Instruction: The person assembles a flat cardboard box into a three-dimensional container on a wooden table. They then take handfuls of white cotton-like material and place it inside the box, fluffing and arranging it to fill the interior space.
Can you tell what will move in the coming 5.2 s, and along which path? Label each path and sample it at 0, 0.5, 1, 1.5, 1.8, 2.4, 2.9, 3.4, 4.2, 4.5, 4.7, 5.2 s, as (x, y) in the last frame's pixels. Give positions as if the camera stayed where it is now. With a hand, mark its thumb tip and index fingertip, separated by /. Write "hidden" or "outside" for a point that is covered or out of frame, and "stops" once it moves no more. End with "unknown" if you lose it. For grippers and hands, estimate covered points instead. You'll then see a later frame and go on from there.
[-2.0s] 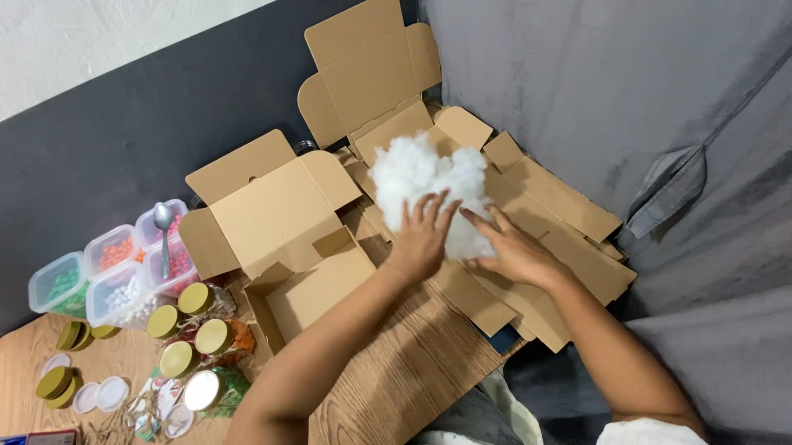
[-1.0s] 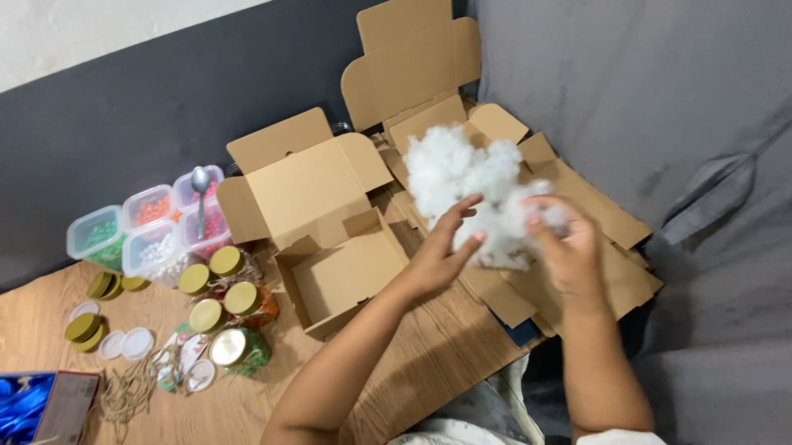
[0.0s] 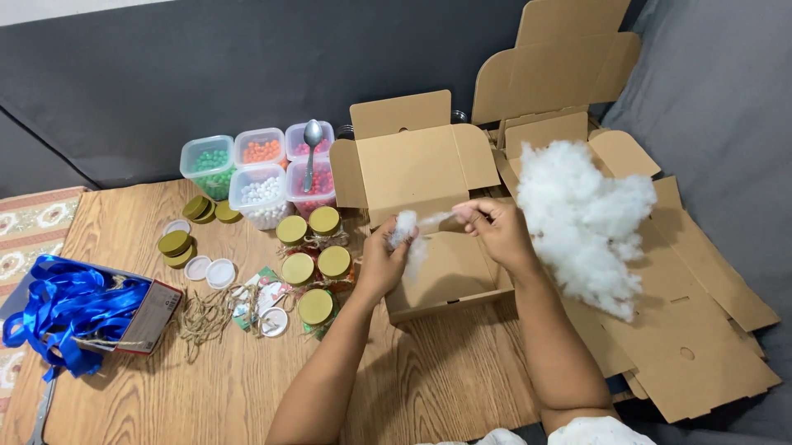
left hand: (417, 231)/(413, 228) (421, 234)/(413, 231) (425, 233)/(417, 226) (451, 249)/(424, 224) (427, 235)/(423, 236) (440, 247)/(408, 216) (426, 241)/(395, 208) (440, 252)/(420, 218) (400, 229)/(400, 220) (423, 237)/(416, 220) (418, 233)/(410, 217) (426, 236)/(416, 228)
right hand: (464, 208)/(456, 206) (446, 226)/(444, 216) (425, 242)/(423, 230) (425, 239)/(422, 223) (446, 223)/(445, 215) (435, 230)/(436, 213) (434, 240)/(434, 207) (434, 234)/(433, 221) (445, 222)/(447, 213) (414, 249)/(420, 228) (434, 243)/(432, 224) (426, 232)/(425, 223)

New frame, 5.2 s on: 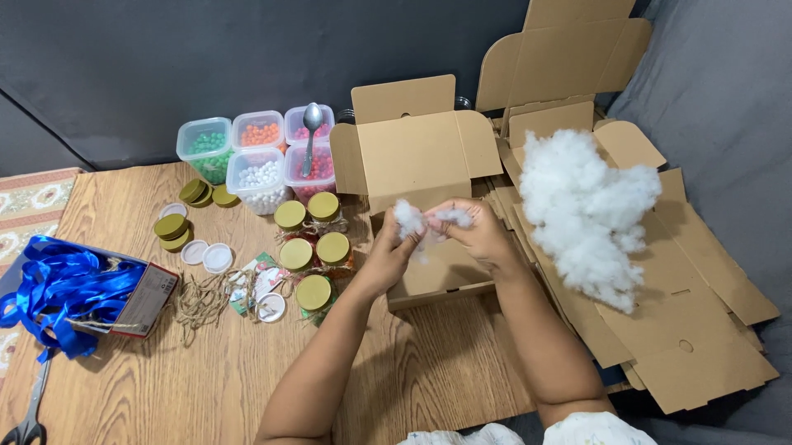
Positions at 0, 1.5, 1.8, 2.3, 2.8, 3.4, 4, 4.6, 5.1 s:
open cardboard box: (426, 203) (426, 203) (426, 203) (426, 203) (425, 265) (428, 272) stops
tuft of white cotton: (417, 221) (279, 210) (372, 216) (359, 215) (360, 231) (420, 258) (402, 290) (403, 294) (414, 297)
left hand: (426, 226)/(416, 218) (300, 207)/(287, 193) (369, 214)/(375, 190) (348, 208)/(351, 192) (358, 227)/(356, 207) (418, 251)/(414, 236) (394, 281)/(392, 272) (397, 285)/(391, 277) (403, 290)/(401, 286)
right hand: (426, 222)/(425, 212) (412, 283)/(400, 277) (424, 223)/(416, 209) (431, 317)/(423, 300) (418, 377)/(403, 357) (451, 284)/(446, 247) (473, 363)/(467, 339) (436, 306)/(434, 274) (434, 285)/(430, 275)

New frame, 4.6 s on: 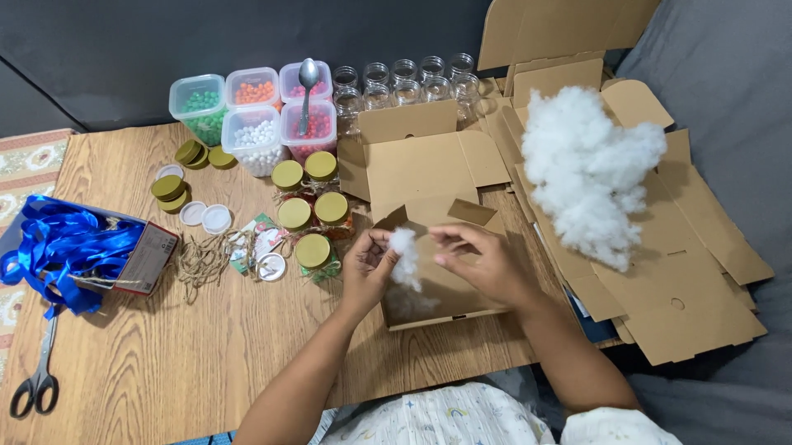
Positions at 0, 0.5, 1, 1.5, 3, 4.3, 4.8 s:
tuft of white cotton: (403, 255) (414, 257) (410, 264) (410, 257) (431, 242) (386, 259) (399, 263)
left hand: (397, 246)/(391, 238) (403, 250)/(401, 247) (412, 258)/(402, 249) (417, 259)/(402, 260) (404, 250)/(384, 226) (385, 242)/(349, 219) (414, 260)/(387, 235)
right hand: (436, 265)/(434, 234) (434, 244)/(430, 235) (409, 250)/(406, 246) (407, 253)/(406, 244) (438, 254)/(440, 231) (454, 276)/(441, 263) (452, 306)/(447, 298)

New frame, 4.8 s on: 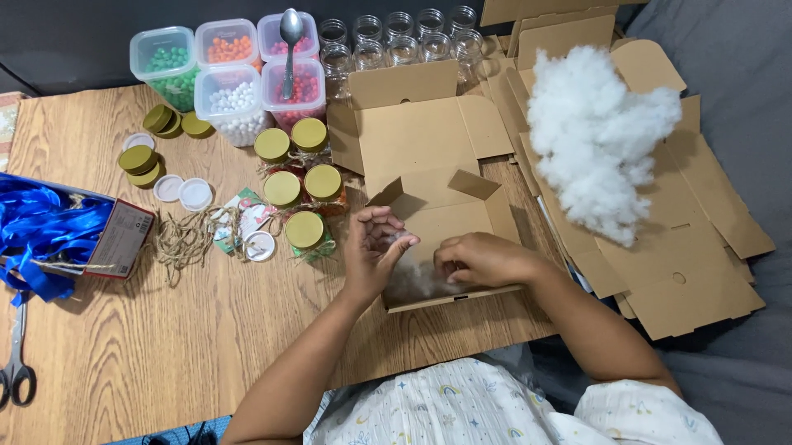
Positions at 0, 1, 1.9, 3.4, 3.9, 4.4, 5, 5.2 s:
tuft of white cotton: (396, 240) (399, 248) (421, 226) (466, 276) (461, 276) (461, 276) (473, 270) (473, 270)
left hand: (413, 236)/(383, 210) (405, 229)/(372, 202) (405, 228)/(382, 195) (415, 236)/(407, 238) (409, 230)/(408, 224) (408, 228)/(407, 224) (398, 226)/(400, 218) (403, 216)/(406, 212)
right hand: (451, 284)/(447, 275) (427, 286)/(424, 282) (421, 226)/(420, 219) (474, 273)/(455, 270) (470, 285)/(471, 280) (460, 279)/(460, 267) (573, 214)/(602, 144) (567, 241)/(585, 191)

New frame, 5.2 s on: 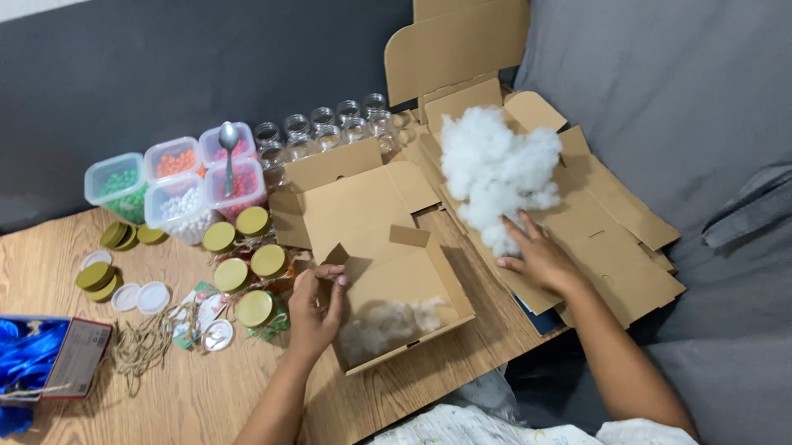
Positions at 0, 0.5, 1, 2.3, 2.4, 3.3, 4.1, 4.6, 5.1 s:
tuft of white cotton: (502, 241) (512, 236) (526, 281) (359, 273) (358, 273) (356, 282) (352, 277) stops
left hand: (339, 278)/(341, 274) (476, 247)/(507, 226) (465, 235)/(490, 220) (370, 279)/(373, 263) (366, 281)/(370, 265) (361, 297)/(358, 262) (352, 290)/(351, 271) stops
right hand: (500, 269)/(504, 222) (495, 253)/(493, 235) (522, 294)/(512, 283) (384, 260)/(383, 257) (397, 241)/(395, 239) (380, 283)/(372, 277) (452, 306)/(440, 311) (440, 297)/(431, 297) (396, 323)/(397, 305)

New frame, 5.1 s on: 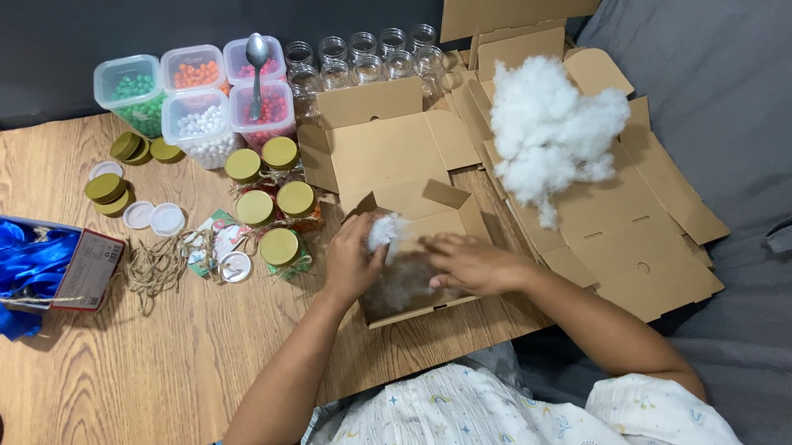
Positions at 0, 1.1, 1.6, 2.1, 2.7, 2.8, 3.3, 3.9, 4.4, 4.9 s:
tuft of white cotton: (386, 231) (377, 236) (383, 235) (385, 230) (370, 229) stops
left hand: (381, 244)/(379, 224) (372, 235)/(375, 223) (377, 233)/(380, 225) (379, 240)/(371, 208) (374, 229)/(355, 196) (375, 228)/(354, 197) (376, 227)/(355, 198) (377, 230)/(355, 198) (381, 228)/(357, 200) (379, 222)/(357, 199)
right hand: (424, 285)/(423, 266) (418, 194)/(414, 194) (405, 199)/(405, 199) (401, 211)/(389, 209) (480, 238)/(460, 245) (474, 241)/(457, 252) (469, 235)/(453, 240) (468, 253)/(455, 242) (473, 261)/(449, 233) (476, 249)/(465, 231)

